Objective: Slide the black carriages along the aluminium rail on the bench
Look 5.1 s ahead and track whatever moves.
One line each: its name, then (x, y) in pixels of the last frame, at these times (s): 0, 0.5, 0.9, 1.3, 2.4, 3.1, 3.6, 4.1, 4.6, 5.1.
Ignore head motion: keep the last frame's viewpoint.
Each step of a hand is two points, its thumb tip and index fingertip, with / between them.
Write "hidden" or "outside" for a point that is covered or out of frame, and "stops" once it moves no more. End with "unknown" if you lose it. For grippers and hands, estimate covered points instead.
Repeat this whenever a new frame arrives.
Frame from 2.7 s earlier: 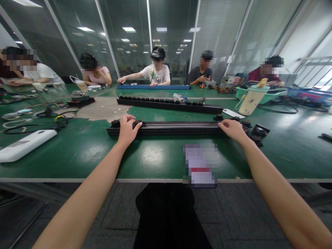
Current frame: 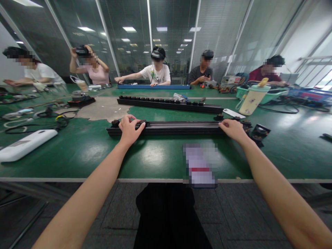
black rail carriage with knob: (141, 124) (142, 124) (143, 124) (144, 123) (145, 123) (146, 123) (148, 123) stops

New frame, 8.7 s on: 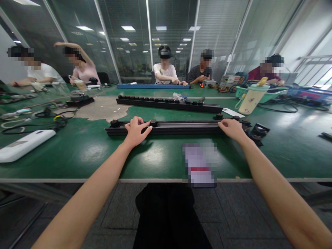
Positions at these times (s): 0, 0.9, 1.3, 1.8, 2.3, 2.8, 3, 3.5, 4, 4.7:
black rail carriage with knob: (154, 123) (156, 123) (156, 123) (157, 123) (158, 123) stops
left hand: (151, 127)/(151, 123) (154, 129)/(153, 123) (155, 130)/(154, 123) (155, 130)/(155, 123) (156, 130)/(157, 123) (156, 130)/(158, 122) (156, 129)/(157, 122) (157, 129)/(159, 120) (157, 129)/(158, 120) (155, 126)/(157, 122)
right hand: (219, 124)/(219, 127) (219, 123)/(220, 127) (219, 123)/(220, 127) (218, 123)/(219, 127) (200, 123)/(201, 127) (173, 123)/(172, 124) (169, 124)/(164, 121) (169, 123)/(158, 119) stops

